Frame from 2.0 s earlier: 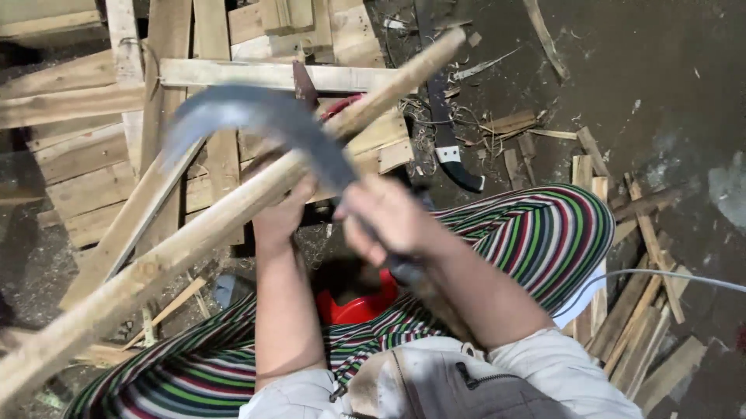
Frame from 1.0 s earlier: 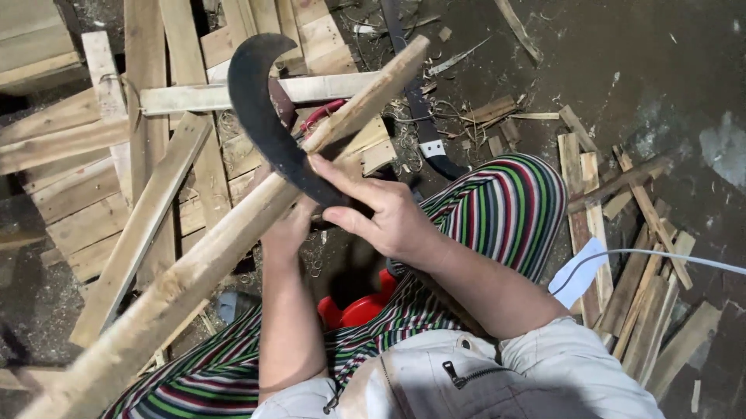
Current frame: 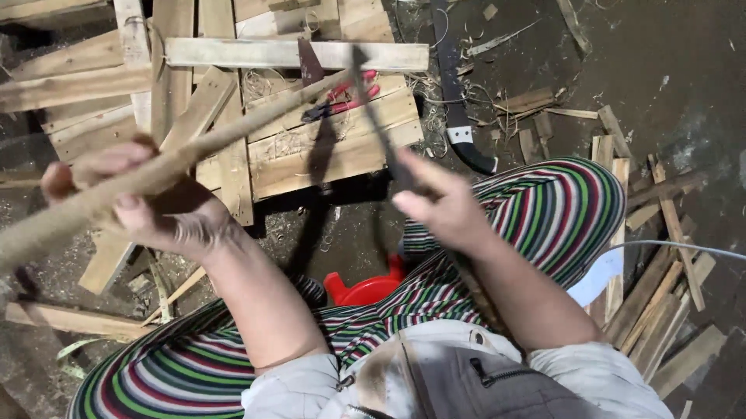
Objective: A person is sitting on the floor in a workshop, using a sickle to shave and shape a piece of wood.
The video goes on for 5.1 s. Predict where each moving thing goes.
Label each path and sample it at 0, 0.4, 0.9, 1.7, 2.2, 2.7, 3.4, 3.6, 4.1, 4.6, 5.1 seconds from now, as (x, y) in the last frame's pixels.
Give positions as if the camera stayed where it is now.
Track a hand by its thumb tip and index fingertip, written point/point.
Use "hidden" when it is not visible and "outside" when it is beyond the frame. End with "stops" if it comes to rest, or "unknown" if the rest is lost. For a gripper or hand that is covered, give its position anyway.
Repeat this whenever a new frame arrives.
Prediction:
curved sickle with wooden handle: (402, 177) (273, 239) (285, 199) (289, 204) (272, 235) (291, 218) (288, 222) (291, 214) (320, 177) (345, 152) (320, 183)
long wooden plank: (163, 169) (155, 204) (162, 197) (160, 199) (159, 205) (161, 205) (167, 217) (168, 216) (168, 204) stops
left hand: (207, 194)/(116, 194) (44, 265)/(16, 237) (5, 270)/(25, 230) (22, 270)/(27, 220) (33, 273)/(41, 218) (50, 269)/(59, 223) (93, 282)/(76, 222) (94, 286)/(84, 224) (54, 278)/(50, 226) (50, 274)/(50, 223) (66, 285)/(58, 225)
right hand: (402, 203)/(401, 151) (258, 256)/(257, 236) (281, 209)/(290, 206) (281, 211)/(286, 209) (260, 250)/(276, 241) (273, 229)/(293, 222) (268, 236)/(266, 155) (278, 226)/(257, 177) (305, 181)/(309, 128) (333, 148)/(331, 111) (301, 185)/(290, 149)

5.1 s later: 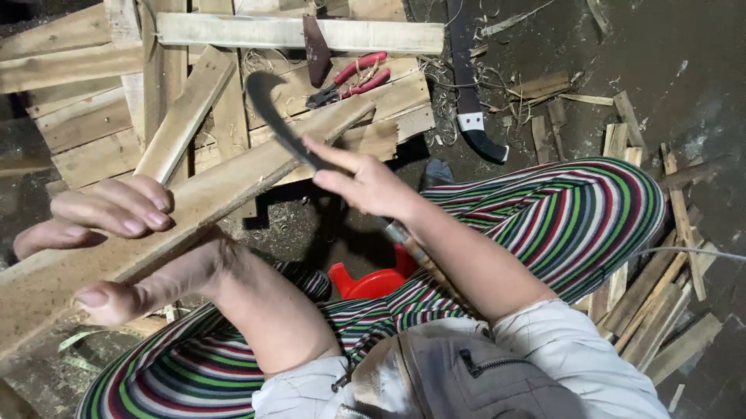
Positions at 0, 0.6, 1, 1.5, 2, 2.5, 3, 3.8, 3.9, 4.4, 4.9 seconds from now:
curved sickle with wooden handle: (338, 177) (310, 220) (311, 231) (315, 221) (317, 215) (310, 215) (312, 212) (403, 143) (377, 155) (337, 155) (346, 172)
long wooden plank: (186, 209) (182, 210) (185, 210) (187, 212) (189, 212) (194, 208) (192, 213) (184, 195) (182, 196) (180, 191) (179, 186)
left hand: (80, 300)/(67, 232) (69, 284)/(76, 234) (81, 273)/(79, 229) (72, 282)/(69, 233) (90, 275)/(87, 229) (82, 279)/(82, 230) (88, 300)/(80, 243) (50, 277)/(59, 227) (38, 265)/(57, 223) (37, 245)/(77, 232) (63, 226)/(33, 197)
right hand: (319, 180)/(306, 139) (297, 227)/(292, 153) (293, 241)/(293, 160) (298, 230)/(294, 155) (299, 222)/(300, 152) (298, 221)/(296, 150) (297, 222)/(291, 151) (389, 126)/(398, 95) (368, 144)/(374, 101) (316, 153)/(309, 117) (326, 174)/(332, 125)

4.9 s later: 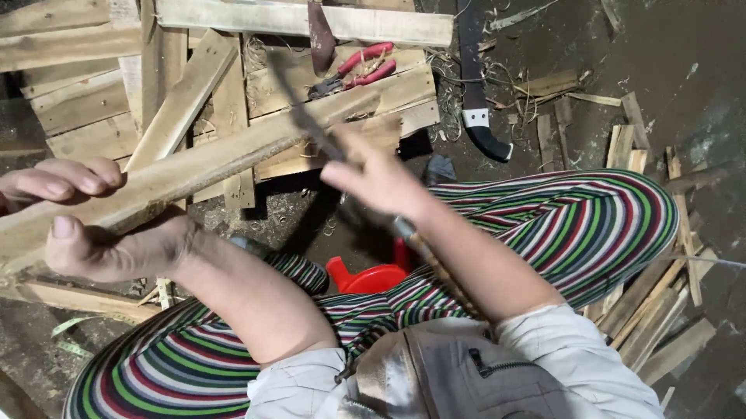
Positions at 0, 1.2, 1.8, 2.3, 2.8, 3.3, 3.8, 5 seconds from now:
curved sickle with wooden handle: (347, 169) (344, 172) (312, 229) (313, 228) (312, 215) (308, 228) (322, 189) (409, 134)
long wooden plank: (175, 180) (177, 193) (177, 198) (172, 207) (179, 198) (174, 200) (180, 198) (205, 186)
left hand: (54, 221)/(22, 191) (52, 246)/(13, 222) (52, 246)/(21, 225) (71, 239)/(31, 226) (70, 236)/(31, 218) (61, 244)/(14, 218) (64, 243)/(24, 218) (94, 228)/(50, 200)
right hand: (327, 170)/(335, 120) (338, 177)/(334, 170) (308, 238)/(287, 210) (311, 239)/(297, 215) (315, 230)/(299, 204) (306, 233)/(294, 213) (328, 202)/(317, 183) (389, 125)/(398, 81)

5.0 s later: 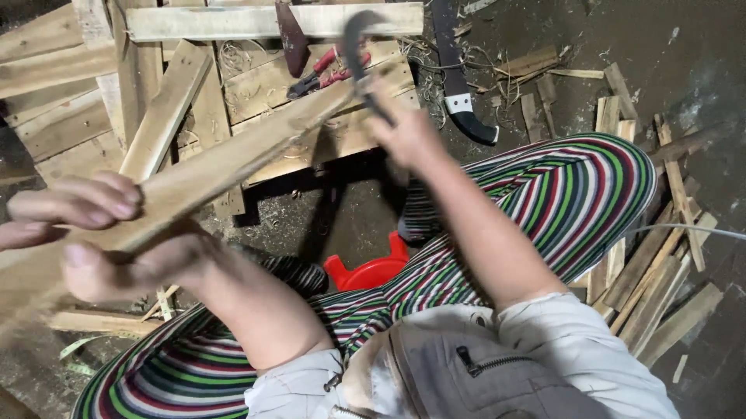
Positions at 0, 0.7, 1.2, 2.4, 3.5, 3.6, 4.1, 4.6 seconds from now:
curved sickle with wooden handle: (394, 126) (497, 220) (423, 125) outside (396, 62) stops
long wooden plank: (186, 189) (161, 154) (143, 173) (128, 104) (171, 135) (172, 136) (190, 122) (183, 119)
left hand: (80, 236)/(33, 212) (103, 161)/(40, 122) (51, 205)/(65, 184) outside (6, 270)/(34, 241) (7, 262)/(34, 237) (16, 267)/(46, 218) (15, 248)/(23, 204)
right hand: (370, 117)/(375, 73) (489, 224)/(475, 225) (432, 134)/(443, 84) outside (441, 213)/(447, 182) (461, 246)/(473, 216) (470, 256)/(454, 225) (456, 267)/(464, 241)

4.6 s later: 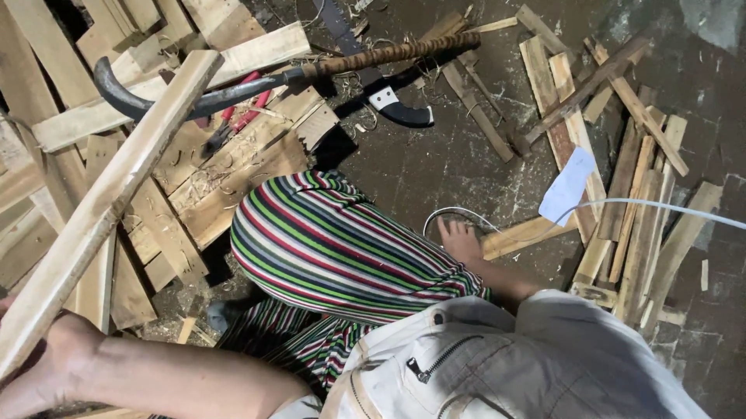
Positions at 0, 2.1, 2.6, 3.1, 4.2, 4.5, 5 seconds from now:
curved sickle with wooden handle: (282, 79) (282, 79) (282, 79) (282, 79) (294, 53) (210, 186) (255, 200)
long wooden plank: (107, 204) (110, 192) (99, 216) (68, 257) (34, 287) (46, 294) (37, 308)
small green power bank: hidden (464, 165) (463, 240) (468, 231) (446, 233) (446, 233) hidden
left hand: outside (27, 331)/(21, 315) outside outside outside outside outside
right hand: (443, 244)/(443, 216) (469, 177)/(462, 165) (462, 242)/(454, 234) (473, 238)/(469, 226) (330, 62)/(324, 44) (263, 177)/(280, 163) (295, 187)/(305, 168)

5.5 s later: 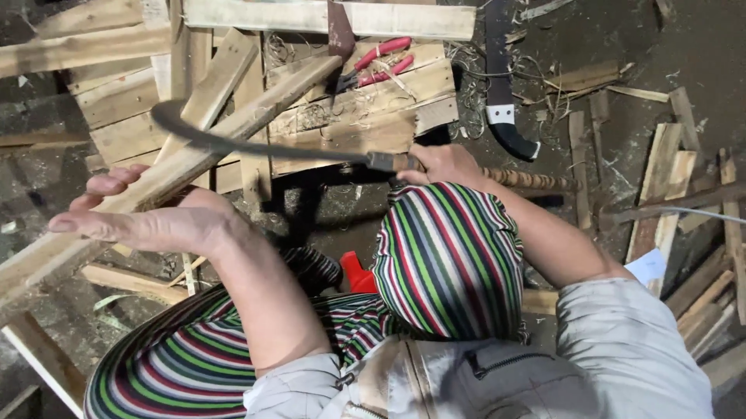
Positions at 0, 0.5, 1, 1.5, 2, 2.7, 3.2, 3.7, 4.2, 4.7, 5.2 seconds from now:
curved sickle with wooden handle: (364, 159) (394, 109) (424, 84) (412, 112) stops
long wooden plank: (169, 175) (173, 168) (163, 166) (146, 199) (145, 181) (116, 186) (53, 193) (62, 229) (25, 204) (26, 209) outside
left hand: (71, 234)/(93, 200) (92, 191)/(83, 187) (131, 194)/(54, 157) (149, 211)/(85, 181) (139, 191)/(39, 195) (78, 230)/(123, 225) (11, 247)/outside (42, 245)/outside outside outside outside
right hand: (401, 171)/(416, 163) (423, 130)/(441, 134) (394, 106)/(399, 72) (271, 132)/(283, 130) (278, 122)/(300, 112) (261, 123)/(283, 95) (215, 120)/(225, 131) (199, 178)/(228, 193) (189, 107)/(170, 88) (175, 148)/(184, 116) (142, 146)/(177, 147)

